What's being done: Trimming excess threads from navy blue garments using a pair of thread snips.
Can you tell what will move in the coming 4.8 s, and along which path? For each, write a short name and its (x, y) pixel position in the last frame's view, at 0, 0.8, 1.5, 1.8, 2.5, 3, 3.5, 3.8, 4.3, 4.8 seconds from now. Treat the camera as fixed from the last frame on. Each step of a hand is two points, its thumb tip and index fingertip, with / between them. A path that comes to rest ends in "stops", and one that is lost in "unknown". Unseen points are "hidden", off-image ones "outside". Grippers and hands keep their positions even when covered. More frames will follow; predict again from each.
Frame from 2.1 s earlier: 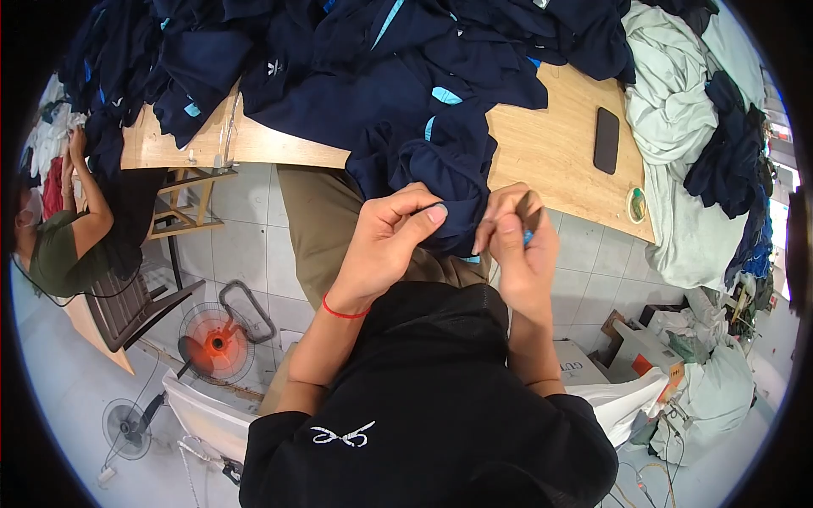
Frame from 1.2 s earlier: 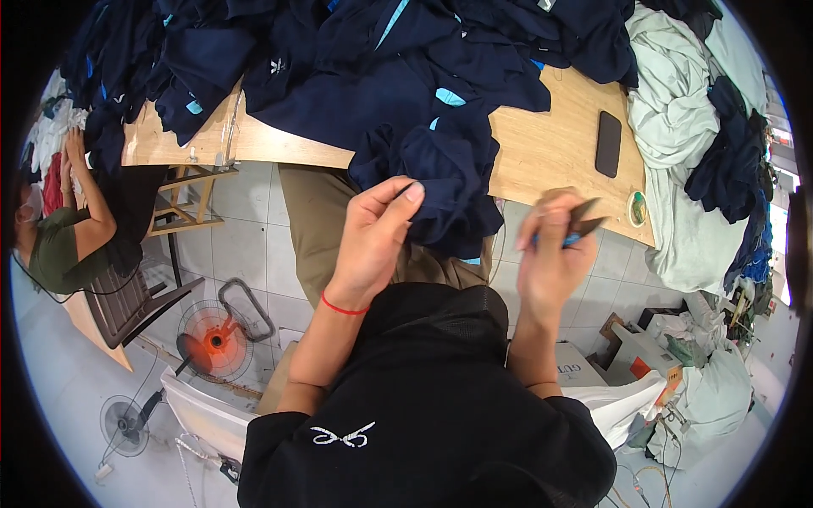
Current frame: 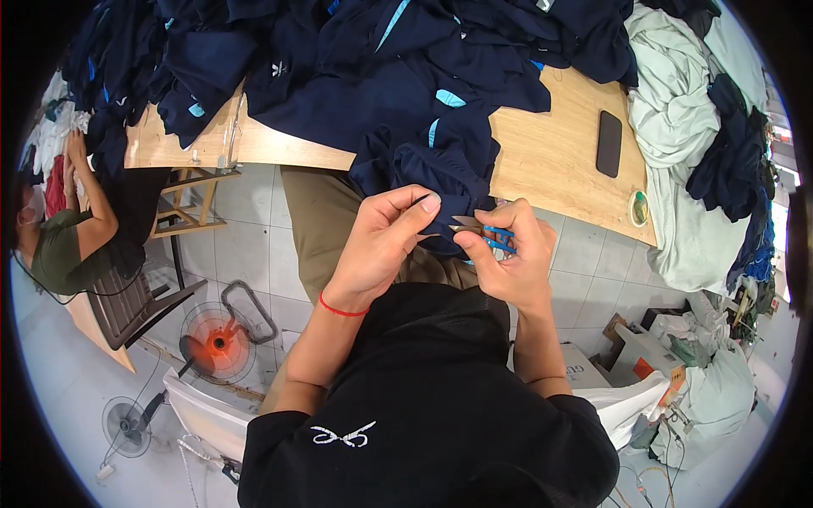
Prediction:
blue-handled thread snips: (489, 234) (490, 234) (573, 218) (558, 221) (495, 247) (498, 246) (495, 245) (521, 233) (499, 226) (485, 229)
left hand: (429, 200)/(441, 211) (432, 203)/(442, 211) (436, 198)/(462, 208) (465, 211)/(477, 211) (446, 206)/(453, 216) (444, 202)/(451, 213) (440, 205)/(446, 216) (442, 208)/(448, 220) (420, 194)/(432, 205) (425, 199)/(435, 210)
right hand: (452, 237)/(484, 221) (456, 233)/(487, 223) (546, 191)/(545, 190) (536, 196)/(532, 191) (480, 217)/(482, 216) (475, 222)/(478, 211) (480, 223)/(479, 213) (510, 212)/(511, 205) (476, 231)/(497, 213) (452, 234)/(484, 218)

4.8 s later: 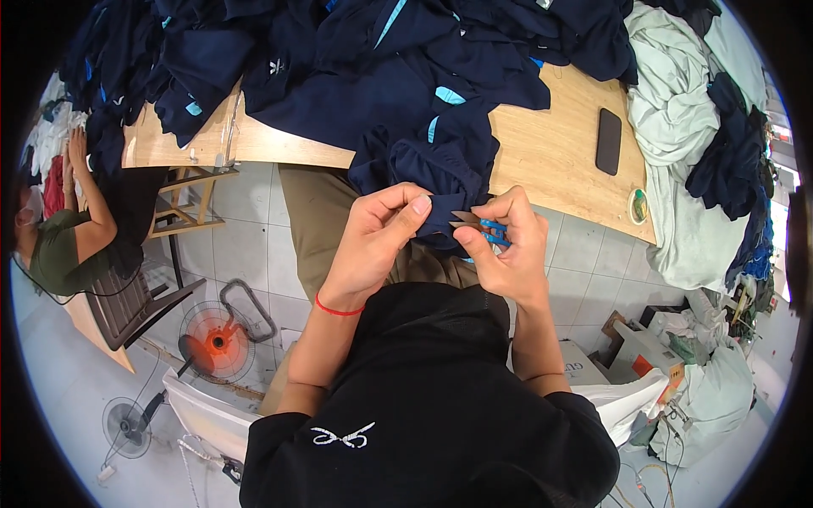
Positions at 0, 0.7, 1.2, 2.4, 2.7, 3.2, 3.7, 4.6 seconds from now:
navy trousers with light blue stripes: (429, 169) (431, 170) (431, 167) (480, 179) (477, 174) (447, 176) (451, 174) (446, 192)
blue-handled thread snips: (485, 227) (488, 229) (564, 206) (648, 234) (573, 212) (530, 228) (517, 217) (508, 202)
left hand: (424, 197)/(434, 208) (430, 201)/(439, 213) (463, 218)/(468, 227) (378, 187)/(357, 161) (413, 224)/(421, 185) (413, 191)/(437, 185) (414, 212)/(422, 166) (449, 279)/(415, 274)
right hand: (451, 232)/(484, 216) (452, 234)/(489, 221) (528, 189)/(538, 185) (631, 218)/(644, 214) (563, 209)/(572, 190) (493, 208)/(505, 188) (489, 202)/(488, 204) (477, 178)/(488, 178)

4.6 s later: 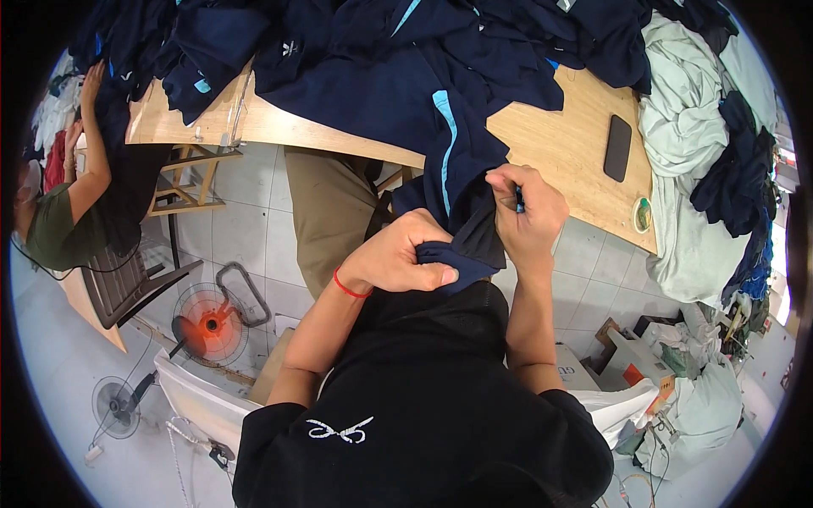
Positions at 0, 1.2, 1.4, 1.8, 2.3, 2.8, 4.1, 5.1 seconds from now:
navy trousers with light blue stripes: (457, 184) (464, 175) (465, 176) (463, 176) (459, 167) (449, 173) (446, 160) (491, 269)
blue-handled thread snips: (518, 199) (506, 245) (504, 247) (525, 234) (508, 243) (543, 218) (509, 271) (471, 172)
left hand: (455, 273)/(420, 265) (447, 248)/(412, 253) (451, 252)/(420, 255) (448, 255)/(420, 258) (451, 240)/(430, 248) (414, 210)/(446, 164) (458, 204)/(424, 150) (434, 362)/(496, 317)
right hand: (489, 173)/(500, 173) (482, 243)/(505, 229) (473, 244)/(500, 238) (479, 234)/(501, 220) (489, 211)/(492, 198) (505, 189)/(517, 175) (499, 236)/(509, 245) (469, 171)/(451, 187)

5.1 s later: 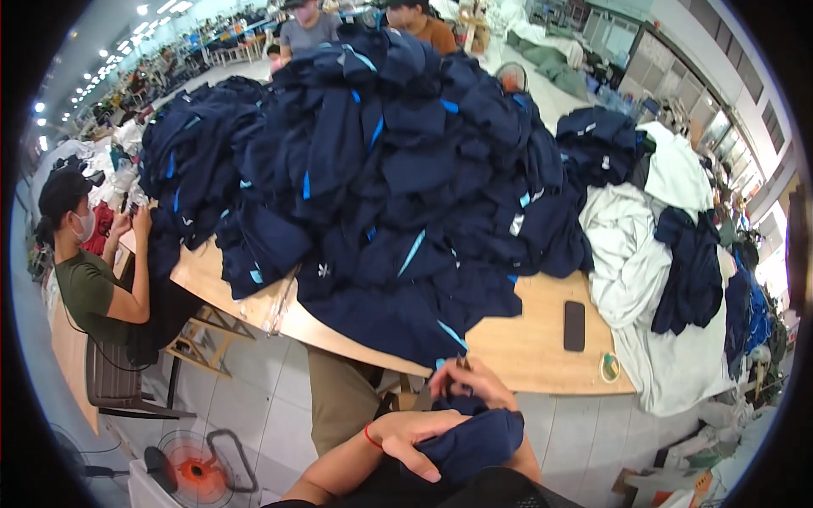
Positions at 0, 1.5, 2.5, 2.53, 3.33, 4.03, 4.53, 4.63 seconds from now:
navy trousers with light blue stripes: (470, 425) (435, 374) (477, 362) (487, 360) (462, 335) (473, 352) (447, 339) (446, 339)
blue-handled thread snips: (455, 368) (551, 367) hidden hidden (505, 381) (574, 326) (537, 351) (524, 352)
left hand: (431, 477)/(473, 447) (380, 362)/(374, 352) (341, 386)/(325, 363) (348, 386)/(332, 360) (416, 354)/(424, 348) (422, 368)/(437, 380) (375, 353)/(369, 341) (384, 358)/(369, 342)
right hand: (453, 367)/(441, 380) (506, 384)/(539, 345) (658, 336)/(670, 307) (661, 327)/(676, 297) (485, 366)/(482, 355) (558, 304)/(556, 311) (516, 345)/(517, 340) (507, 343)/(515, 337)

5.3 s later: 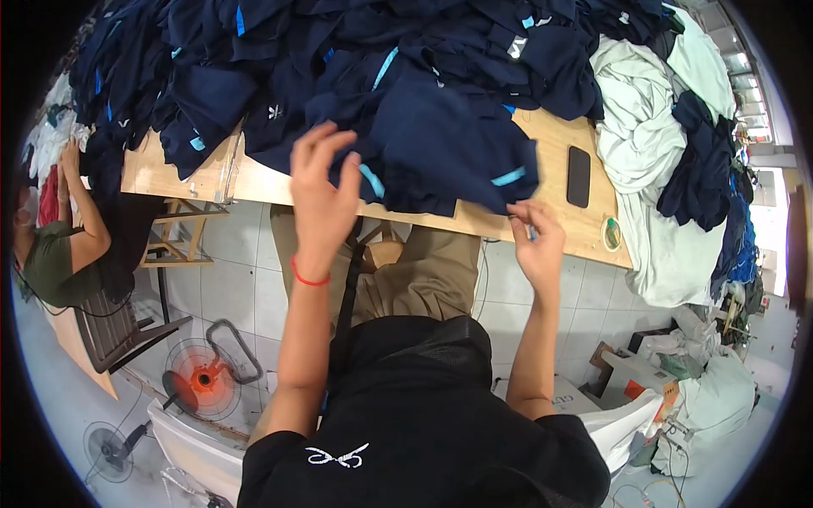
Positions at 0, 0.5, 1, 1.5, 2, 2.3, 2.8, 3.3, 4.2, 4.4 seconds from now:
navy trousers with light blue stripes: (438, 146) (421, 156) (417, 168) (427, 176) (495, 123) (431, 161) (419, 151) (402, 165) (404, 187) (404, 189)
blue-handled thread snips: (530, 229) (522, 203) (523, 214) (527, 216) (636, 261) (509, 261) (522, 203) (484, 240) (521, 226) (520, 229)
left hand: (350, 159)/(349, 140) (390, 175)/(383, 161) (389, 202)/(383, 199) (370, 181)/(380, 165) (400, 15)/outside (333, 139)/(316, 117) (445, 213)/(442, 202) (334, 196)/(330, 189) (318, 196)/(331, 202) (317, 202)/(327, 214)
right hand: (524, 218)/(524, 210) (508, 192)/(513, 188) (509, 202)/(520, 203) (511, 203)/(519, 189) (635, 232)/(660, 220) (487, 254)/(483, 252) (508, 196)/(505, 189) (458, 233)/(469, 213) (520, 204)/(512, 185) (522, 205)/(515, 191)

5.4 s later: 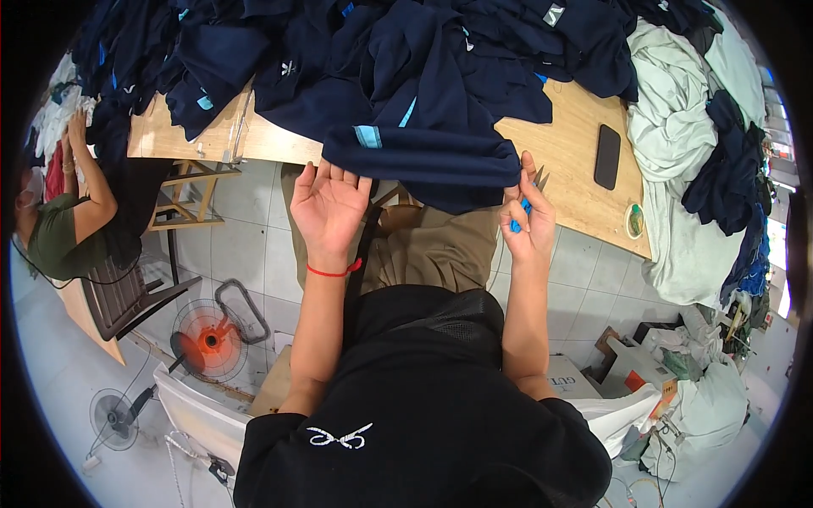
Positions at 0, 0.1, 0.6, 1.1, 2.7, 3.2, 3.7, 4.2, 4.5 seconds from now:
navy trousers with light blue stripes: (426, 133) (427, 139) (431, 141) (442, 135) (442, 127) (441, 128) (438, 133) (423, 125) (507, 127)
blue-handled thread snips: (528, 199) (532, 197) (524, 195) (539, 181) (481, 228) (474, 208) (532, 217) (501, 202) (627, 213)
left hand: (311, 165)/(333, 137) (315, 163)/(337, 150) (382, 191)/(379, 192) (430, 209)/(437, 197) (443, 206)/(443, 192) (440, 203)/(441, 189) (393, 174)/(373, 126) (395, 163)/(400, 139) (411, 106)/(415, 85)
right hand: (525, 176)/(523, 153) (526, 178)/(525, 155) (508, 182)/(494, 168) (526, 166)/(521, 147) (455, 216)/(473, 215) (472, 208)/(481, 208) (542, 193)/(532, 186) (489, 189)/(499, 186) (601, 172)/(608, 174)

